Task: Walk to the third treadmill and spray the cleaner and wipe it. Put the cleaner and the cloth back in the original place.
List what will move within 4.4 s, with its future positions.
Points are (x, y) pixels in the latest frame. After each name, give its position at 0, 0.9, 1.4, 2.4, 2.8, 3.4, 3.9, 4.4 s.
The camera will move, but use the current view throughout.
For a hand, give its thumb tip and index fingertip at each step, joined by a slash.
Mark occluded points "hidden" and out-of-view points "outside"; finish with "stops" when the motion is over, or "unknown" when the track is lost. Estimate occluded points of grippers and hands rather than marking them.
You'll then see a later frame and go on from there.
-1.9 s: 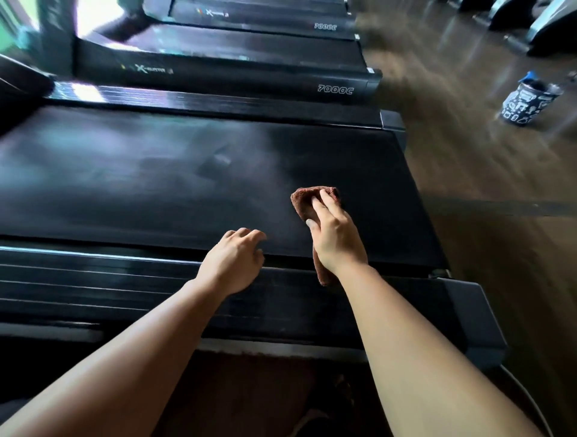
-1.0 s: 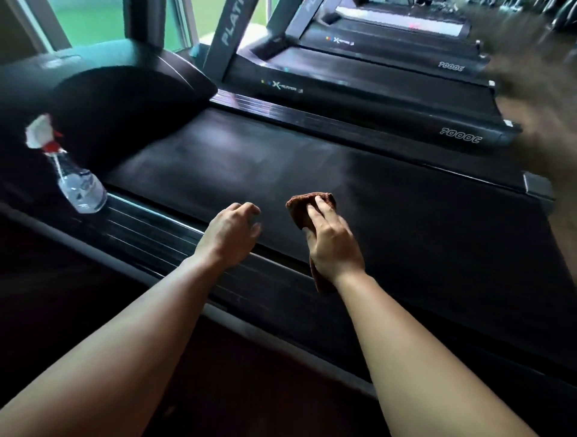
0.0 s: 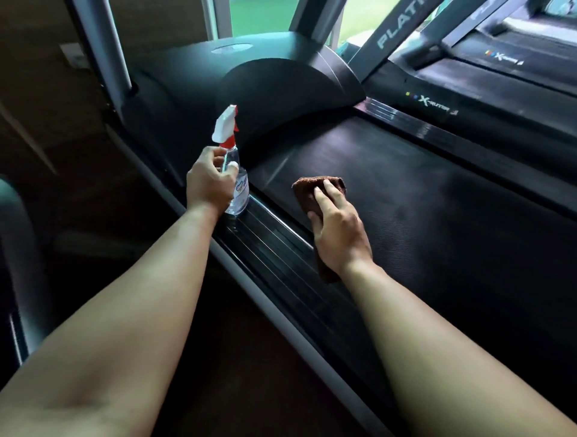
clear spray bottle with white and red trigger: (233, 173) (230, 180) (284, 204) outside outside outside hidden hidden
brown cloth: (316, 205) (309, 198) (367, 209) outside outside outside hidden hidden
left hand: (233, 162)/(229, 154) (238, 153)/(220, 137) (307, 161)/(300, 148) outside outside outside unknown
right hand: (312, 214)/(318, 187) (305, 206)/(309, 181) (361, 218)/(371, 189) outside outside outside unknown

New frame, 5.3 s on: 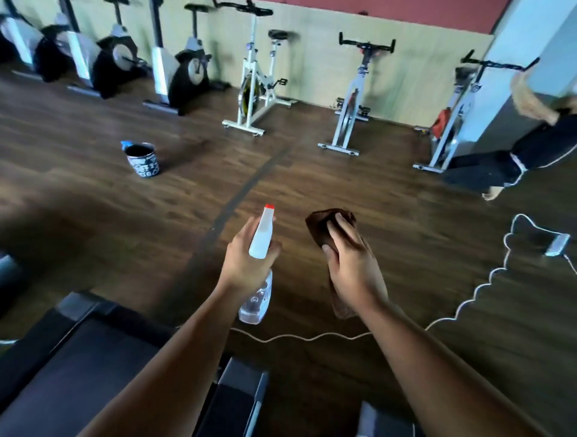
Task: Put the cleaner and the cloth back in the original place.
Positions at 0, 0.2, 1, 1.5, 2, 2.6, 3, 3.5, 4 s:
clear spray bottle with white and red trigger: (258, 275) (317, 248) (450, 190) (522, 186) outside outside outside outside outside
brown cloth: (329, 237) (389, 220) (511, 198) outside outside outside outside outside outside
left hand: (274, 244)/(275, 224) (334, 222)/(336, 204) (478, 176)/(484, 166) (560, 179)/(569, 174) outside outside outside outside outside
right hand: (327, 250)/(331, 225) (386, 230)/(391, 209) (505, 203)/(518, 191) outside outside outside outside outside outside

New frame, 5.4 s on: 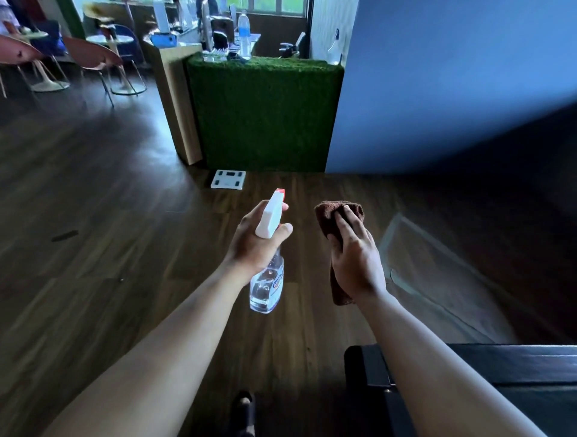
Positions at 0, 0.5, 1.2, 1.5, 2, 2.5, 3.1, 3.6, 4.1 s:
clear spray bottle with white and red trigger: (268, 263) (277, 166) (301, 111) (299, 97) (297, 72) (308, 60) (315, 48) (323, 43) (323, 45)
brown cloth: (338, 228) (324, 155) (334, 105) (331, 92) (325, 70) (327, 60) (332, 54) (333, 58) (333, 64)
left hand: (288, 225)/(286, 210) (292, 145)/(292, 140) (310, 96)/(309, 92) (308, 83)/(307, 80) (306, 62)/(306, 59) (314, 51)/(315, 48) (321, 39)/(322, 37) (329, 37)/(331, 32) (330, 39)/(331, 35)
right hand: (333, 237)/(338, 213) (319, 159)/(325, 147) (331, 108)/(334, 100) (328, 94)/(331, 87) (322, 71)/(326, 65) (325, 60)/(328, 55) (329, 55)/(333, 51) (331, 57)/(336, 57) (331, 61)/(337, 63)

